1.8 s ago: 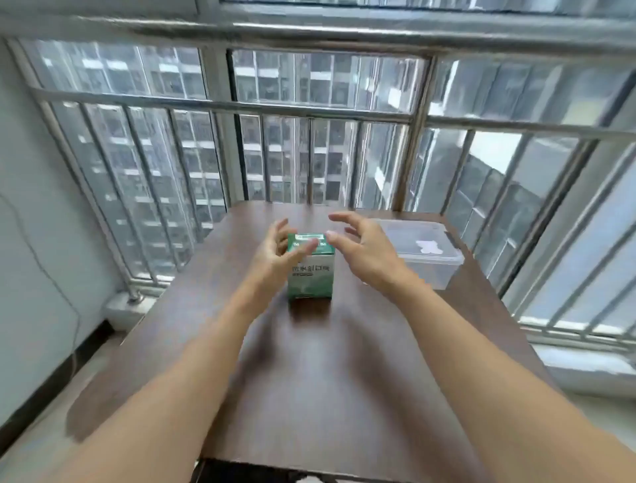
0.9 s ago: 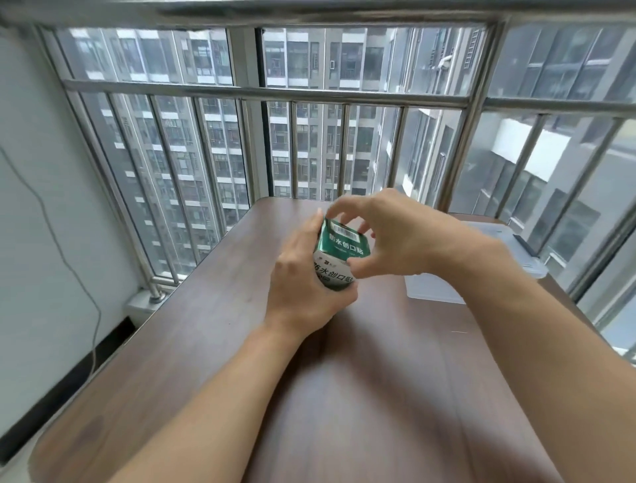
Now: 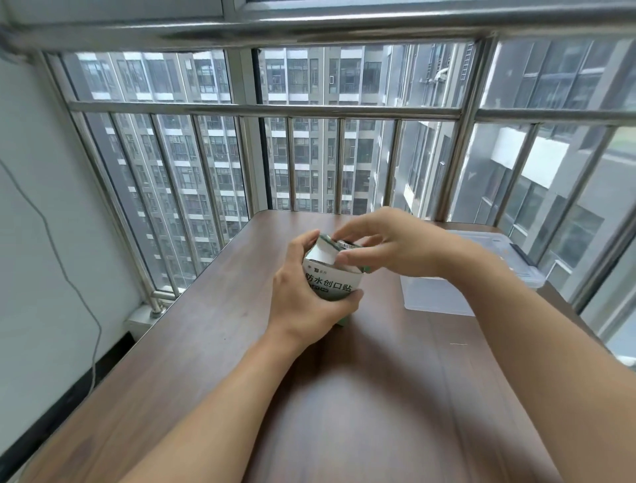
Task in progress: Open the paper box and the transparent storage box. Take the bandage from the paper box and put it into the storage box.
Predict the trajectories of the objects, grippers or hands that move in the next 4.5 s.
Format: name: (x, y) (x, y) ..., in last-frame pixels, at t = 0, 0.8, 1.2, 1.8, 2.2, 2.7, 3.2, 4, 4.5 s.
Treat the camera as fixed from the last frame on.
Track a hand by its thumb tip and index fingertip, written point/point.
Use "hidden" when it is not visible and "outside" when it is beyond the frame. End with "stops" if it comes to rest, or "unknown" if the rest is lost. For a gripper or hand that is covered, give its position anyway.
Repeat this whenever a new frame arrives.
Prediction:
green and white paper bandage box: (333, 279) (346, 295) (345, 292) (339, 291) (330, 274) stops
transparent plastic storage box: (447, 292) (447, 292) (447, 292) (447, 292) (447, 292) (475, 286) (471, 290) (430, 277) (417, 280)
transparent lid with white sticker: (494, 255) (494, 255) (494, 255) (494, 255) (494, 255) (460, 254) (441, 258) (494, 233) (500, 283)
left hand: (361, 293)/(321, 233) (343, 260)/(339, 247) (340, 272)/(341, 246) (310, 255)/(314, 233) (329, 247)/(298, 218) (415, 251)/(394, 233) (380, 250)/(379, 281) (351, 255)/(363, 266) (351, 246)/(341, 238)
right hand: (333, 258)/(330, 249) (340, 273)/(334, 251) (352, 248)/(334, 238) (371, 248)/(352, 253) (440, 265)/(449, 233) (492, 253)/(490, 263) (466, 250)/(466, 205) (468, 245)/(501, 252) (449, 247)/(480, 254)

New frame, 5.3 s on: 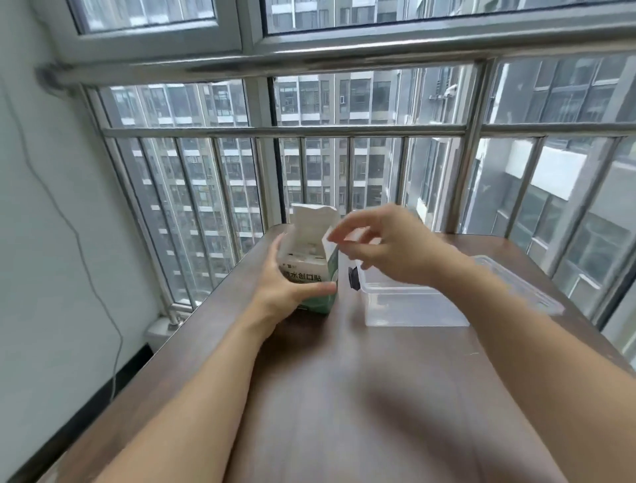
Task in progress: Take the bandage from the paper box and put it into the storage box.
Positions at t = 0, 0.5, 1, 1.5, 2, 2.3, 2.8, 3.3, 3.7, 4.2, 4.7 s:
green and white paper bandage box: (309, 273) (329, 281) (331, 278) (330, 279) (333, 279) (325, 274) (296, 275) stops
bunch of narrow wrapped bandages: hidden hidden hidden hidden hidden (334, 243) (365, 265) (366, 268) (359, 265) (360, 264) (337, 262)
left hand: (336, 293)/(298, 242) (360, 302)/(316, 252) (356, 307)/(321, 250) (355, 307)/(322, 248) (356, 307)/(329, 246) (351, 296)/(311, 243) (294, 239)/(265, 213) (359, 258)/(381, 263) (353, 259)/(366, 253) (351, 256)/(361, 244) (347, 263)/(348, 250)
right hand: (340, 243)/(330, 240) (339, 247)/(323, 239) (349, 247)/(339, 251) (348, 247)/(335, 252) (349, 256)/(345, 259) (348, 230)/(348, 242) (391, 253)/(383, 254) (364, 259)/(364, 248) (375, 250)/(373, 233) (381, 250)/(374, 234) (394, 212)/(394, 205)

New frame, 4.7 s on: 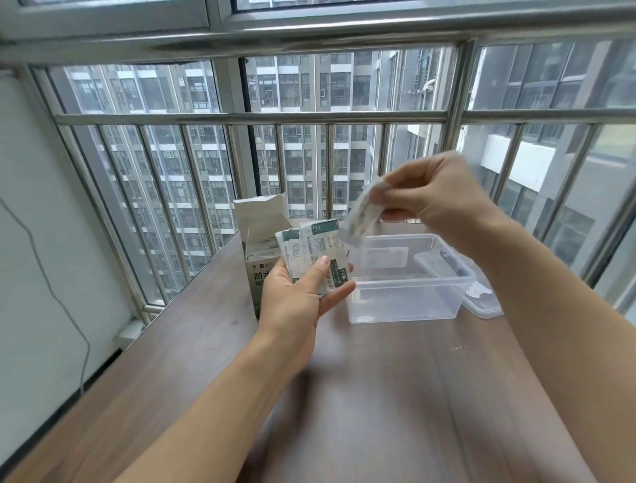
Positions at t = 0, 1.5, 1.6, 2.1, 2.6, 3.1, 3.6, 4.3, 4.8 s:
bunch of narrow wrapped bandages: (315, 256) (324, 265) (323, 263) (333, 259) (332, 254) (325, 259) (329, 258) (326, 261) (326, 270)
left hand: (326, 257)/(327, 244) (323, 261)/(339, 258) (311, 259)/(334, 254) (321, 246)/(340, 241) (306, 240)/(330, 243) (316, 241)/(338, 245) (311, 244)/(331, 242) (328, 271)/(341, 244) (361, 283)/(348, 257)
right hand: (375, 200)/(376, 193) (335, 265)/(314, 249) (334, 263)/(318, 246) (341, 249)/(337, 226) (349, 243)/(352, 239) (330, 253)/(328, 249) (339, 249)/(335, 247) (335, 250)/(326, 250) (312, 256)/(308, 222)

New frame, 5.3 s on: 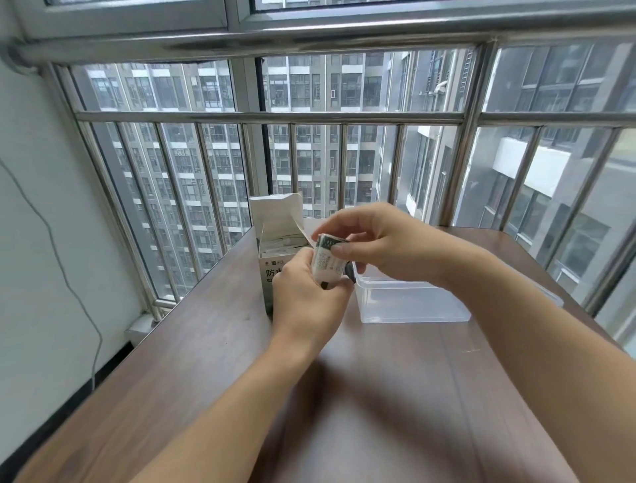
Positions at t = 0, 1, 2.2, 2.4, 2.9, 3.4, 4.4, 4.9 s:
green and white paper bandage box: (279, 267) (279, 267) (279, 267) (298, 272) (303, 274) (305, 272) (292, 271) (271, 251)
bunch of narrow wrapped bandages: (329, 260) (374, 306) stops
bunch of wide wrapped bandages: hidden hidden hidden hidden hidden hidden (319, 204) (342, 254)
left hand: (342, 278)/(336, 272) (375, 317)/(353, 251) (330, 283)/(246, 216) (326, 292)/(293, 246) (333, 297)/(299, 242) (334, 298)/(301, 241) (323, 280)/(283, 240) (339, 230)/(335, 208)
right hand: (335, 248)/(320, 246) (368, 288)/(375, 293) (298, 237)/(287, 230) (319, 223)/(312, 224) (324, 242)/(318, 244) (330, 238)/(318, 239) (339, 176)/(333, 182) (351, 227)/(342, 229)

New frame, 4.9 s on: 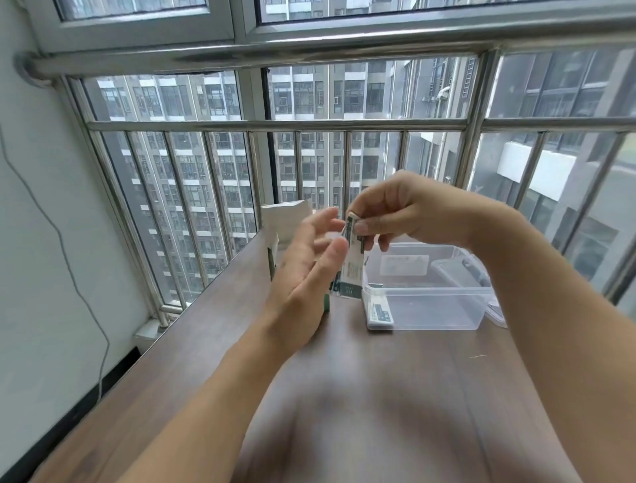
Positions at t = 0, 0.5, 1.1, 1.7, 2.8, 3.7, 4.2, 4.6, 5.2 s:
bunch of wide wrapped bandages: (349, 259) (332, 252) (327, 245) (340, 246) (326, 253) (331, 251) (333, 259) (334, 260) (323, 263)
left hand: (346, 236)/(341, 214) (340, 249)/(339, 233) (330, 243)/(337, 234) (335, 239)/(358, 249) (329, 242)/(348, 237) (322, 242)/(339, 237) (329, 247)/(351, 248) (319, 234)/(346, 242) (350, 262)/(351, 256)
right hand: (358, 232)/(348, 234) (341, 247)/(339, 231) (354, 238)/(344, 237) (352, 236)/(335, 232) (332, 246)/(328, 219) (354, 246)/(348, 246) (352, 255)/(349, 253) (349, 256)/(344, 245) (335, 245)/(320, 224)

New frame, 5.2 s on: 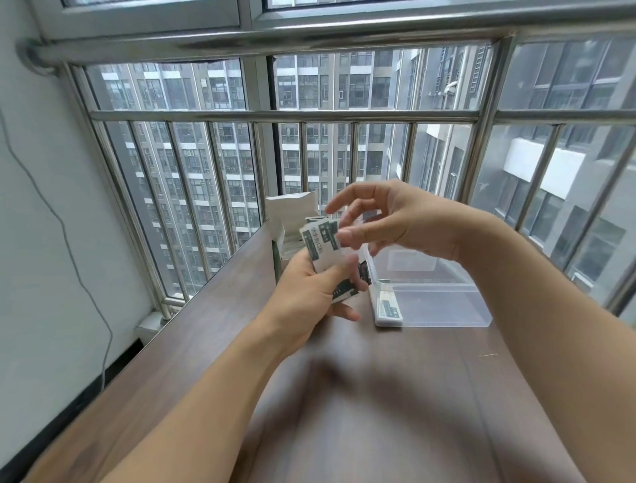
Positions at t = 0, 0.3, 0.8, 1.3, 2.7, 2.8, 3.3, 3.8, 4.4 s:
green and white paper bandage box: (286, 252) (286, 252) (286, 252) (286, 252) (286, 252) (286, 252) (318, 274) (326, 276) (323, 277)
bunch of wide wrapped bandages: (330, 256) (318, 251) (375, 221) (398, 277) (386, 295) stops
left hand: (357, 256)/(358, 250) (349, 267)/(345, 263) (380, 266)/(340, 223) (393, 313)/(383, 262) (382, 276)/(364, 245) (314, 239)/(294, 220) (332, 296)/(305, 241) (340, 298)/(316, 240) (338, 294)/(309, 239)
right hand: (343, 238)/(327, 216) (303, 239)/(291, 228) (377, 211)/(373, 213) (394, 270)/(397, 271) (385, 252)/(390, 254) (374, 223)/(373, 224) (324, 249)/(318, 248) (334, 251)/(326, 251) (328, 220)/(328, 228)

